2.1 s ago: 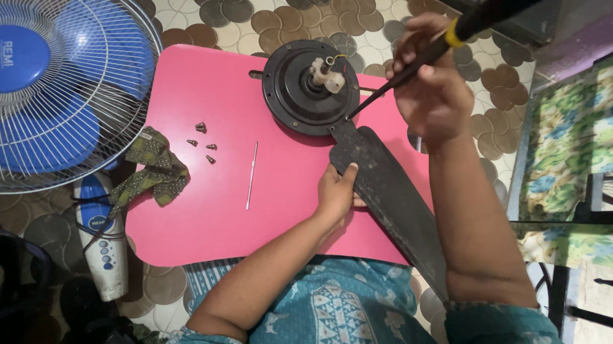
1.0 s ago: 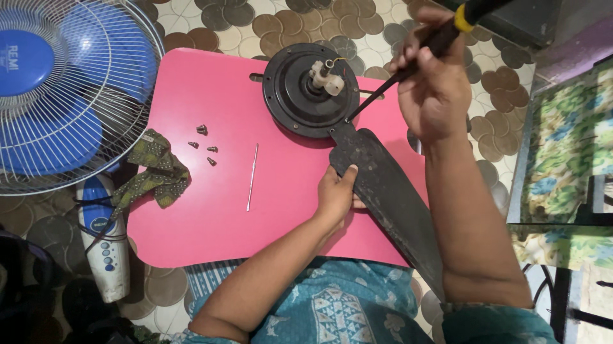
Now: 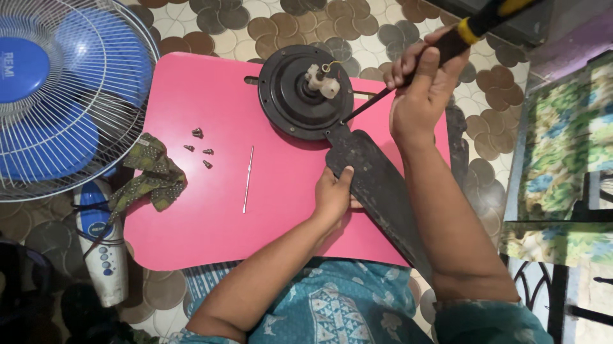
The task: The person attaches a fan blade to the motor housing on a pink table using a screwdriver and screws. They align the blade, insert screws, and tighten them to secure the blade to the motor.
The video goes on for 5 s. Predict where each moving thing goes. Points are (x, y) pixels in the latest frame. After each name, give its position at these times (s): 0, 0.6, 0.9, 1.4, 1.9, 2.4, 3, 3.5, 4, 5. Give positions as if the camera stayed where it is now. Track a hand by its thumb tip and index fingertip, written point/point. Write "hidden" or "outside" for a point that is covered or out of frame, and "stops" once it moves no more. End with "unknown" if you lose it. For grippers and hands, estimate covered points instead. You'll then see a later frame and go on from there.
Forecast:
black and yellow long screwdriver: (441, 50) (498, 118) (485, 123) (494, 157) (484, 129) (479, 116) (465, 131) (471, 135) (476, 113) (464, 102)
black fan blade: (391, 204) (403, 208) (405, 211) (420, 207) stops
left hand: (350, 167)/(351, 167) (367, 164)/(352, 138) (357, 149)/(358, 138) (354, 143)/(336, 88) (332, 112)/(326, 61) (331, 110)/(321, 69) (333, 105)/(319, 67) (331, 105)/(318, 68) stops
right hand: (431, 53)/(429, 47) (520, 108)/(507, 103) (488, 117)/(506, 103) (408, 150)/(394, 136) (393, 137)/(380, 119) (396, 128)/(380, 113) (384, 127)/(388, 127) (373, 126)/(384, 127) (394, 125)/(384, 107) (379, 116)/(384, 112)

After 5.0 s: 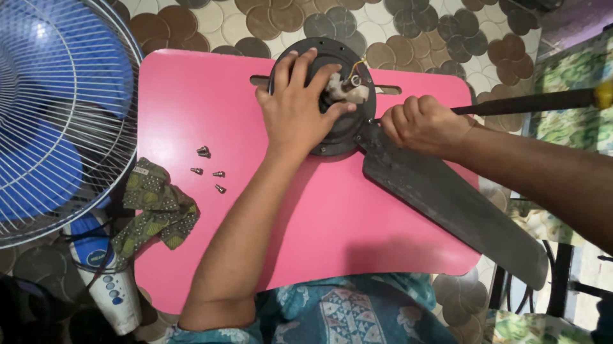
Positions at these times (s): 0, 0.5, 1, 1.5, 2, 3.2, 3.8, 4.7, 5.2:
black and yellow long screwdriver: (508, 105) (511, 108) (500, 105) (502, 140) hidden (341, 210) (434, 257) (530, 209) (503, 236)
black fan blade: (452, 204) (452, 204) (452, 204) (452, 204) (452, 204) (452, 204) (452, 204) (481, 207) (478, 202)
small metal screw: (220, 189) (220, 189) (220, 189) (220, 189) (220, 189) hidden (323, 164) hidden hidden
left hand: (353, 110)/(332, 70) (350, 107)/(331, 75) (350, 106)/(330, 75) (350, 108)/(331, 78) (351, 108)/(330, 76) (218, 185)/(223, 178) (321, 170)/(320, 157) (354, 143)/(352, 141) (361, 141)/(351, 139)
right hand: (402, 117)/(409, 114) (409, 127)/(409, 117) (403, 120)/(410, 121) (387, 135)/(395, 134) (385, 121)/(395, 127) (258, 156)/(260, 169) (374, 174)/(374, 171) (429, 169)/(405, 141) (400, 201)/(380, 172)

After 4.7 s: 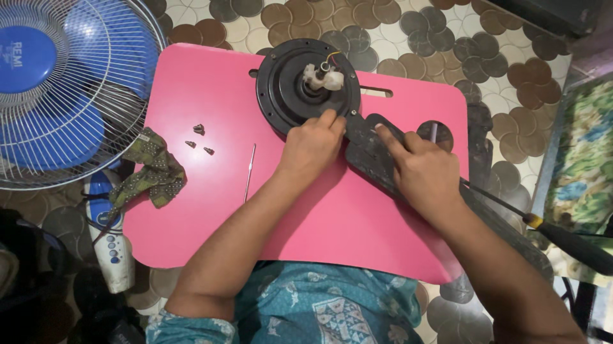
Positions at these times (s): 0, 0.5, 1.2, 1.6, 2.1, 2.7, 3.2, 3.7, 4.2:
black and yellow long screwdriver: (498, 202) (473, 230) (369, 205) (366, 204) (361, 205) stops
thin silver metal rod: (250, 173) (250, 173) (258, 169) (261, 161) (270, 172) (357, 135) (393, 125) stops
left hand: (338, 129)/(336, 128) (346, 130)/(336, 127) (263, 167)/(252, 166) (257, 171)/(250, 172) (255, 172)/(249, 170) (326, 149)/(324, 134) (347, 129)/(346, 123) (347, 127)/(340, 119) (350, 124)/(343, 116)
right hand: (402, 157)/(380, 127) (376, 187)/(359, 157) (311, 178)/(294, 149) (298, 175)/(295, 155) (274, 169)/(274, 167) (356, 131)/(346, 132) (393, 126)/(390, 123) (394, 122)/(391, 118) (398, 122)/(396, 119)

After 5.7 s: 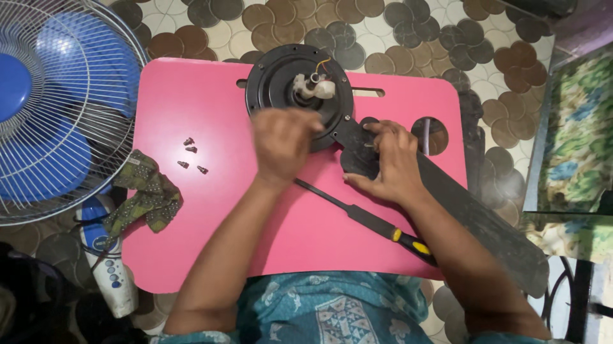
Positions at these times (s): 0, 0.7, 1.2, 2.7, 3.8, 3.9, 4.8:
thin silver metal rod: (374, 146) (371, 143) (372, 139) (395, 124) (367, 126) (366, 126) (361, 122)
left hand: (309, 119)/(309, 113) (335, 136)/(336, 127) (337, 139)/(337, 132) (339, 142)/(339, 126) (337, 140)/(335, 132) stops
right hand: (349, 177)/(370, 129) (346, 177)/(371, 132) (351, 178)/(368, 131) (398, 123)/(388, 122) (361, 125)/(359, 126) (358, 125)/(357, 126) (361, 123)/(353, 124)

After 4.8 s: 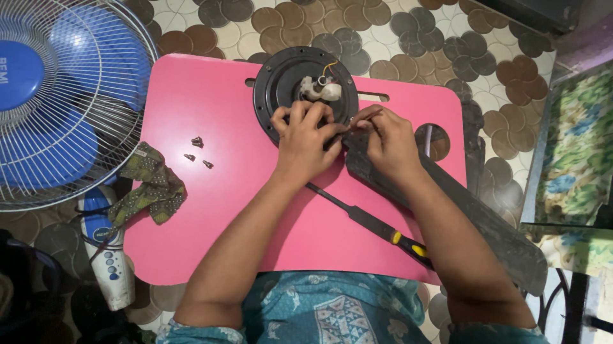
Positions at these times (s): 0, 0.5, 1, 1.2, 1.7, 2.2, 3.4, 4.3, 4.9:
black fan blade: (450, 201) (450, 201) (450, 201) (450, 201) (450, 201) (450, 201) (454, 198) (438, 172) (444, 161)
thin silver metal rod: (366, 122) (364, 121) (374, 125) (374, 124) (370, 115) (373, 113) (369, 117) (359, 124) (354, 128)
left hand: (340, 142)/(340, 132) (343, 139)/(335, 133) (340, 142)/(341, 133) (337, 143)/(343, 130) (373, 121)/(374, 103) (374, 116)/(371, 108) (373, 113)/(380, 107) (288, 97)/(273, 65) (286, 100)/(267, 73)
right hand: (366, 123)/(358, 124) (363, 121)/(359, 122) (371, 123)/(364, 127) (368, 123)/(362, 126) (364, 128)/(365, 114) (363, 127)/(363, 104) (354, 148)/(356, 137) (358, 144)/(359, 138) (345, 132)/(357, 123)

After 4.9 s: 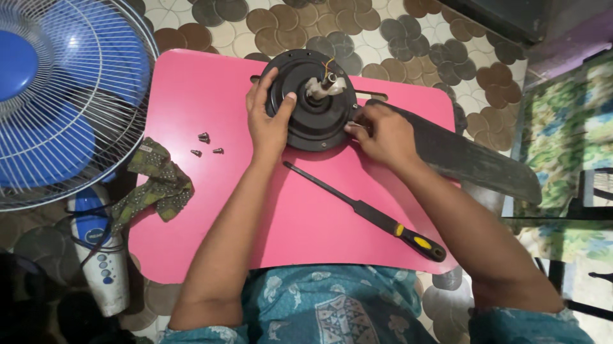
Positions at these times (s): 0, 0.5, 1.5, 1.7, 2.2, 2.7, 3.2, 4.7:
black fan blade: (448, 153) (452, 154) (458, 160) (458, 160) (463, 158) (458, 156) (456, 157) (456, 162)
thin silver metal rod: (358, 125) (369, 120) (409, 124) (410, 125) (392, 121) (385, 116) (381, 119) (366, 123)
left hand: (293, 97)/(274, 71) (293, 96)/(275, 69) (345, 140)/(345, 110) (346, 138)/(347, 108) (343, 151)/(350, 113) (342, 148)/(349, 111) (341, 147)/(347, 111) (344, 152)/(347, 121)
right hand: (350, 129)/(360, 121) (362, 129)/(357, 121) (382, 118)/(385, 110) (381, 117)/(385, 109) (364, 126)/(364, 118) (359, 130)/(353, 122) (355, 128)/(353, 123) (378, 133)/(372, 122)

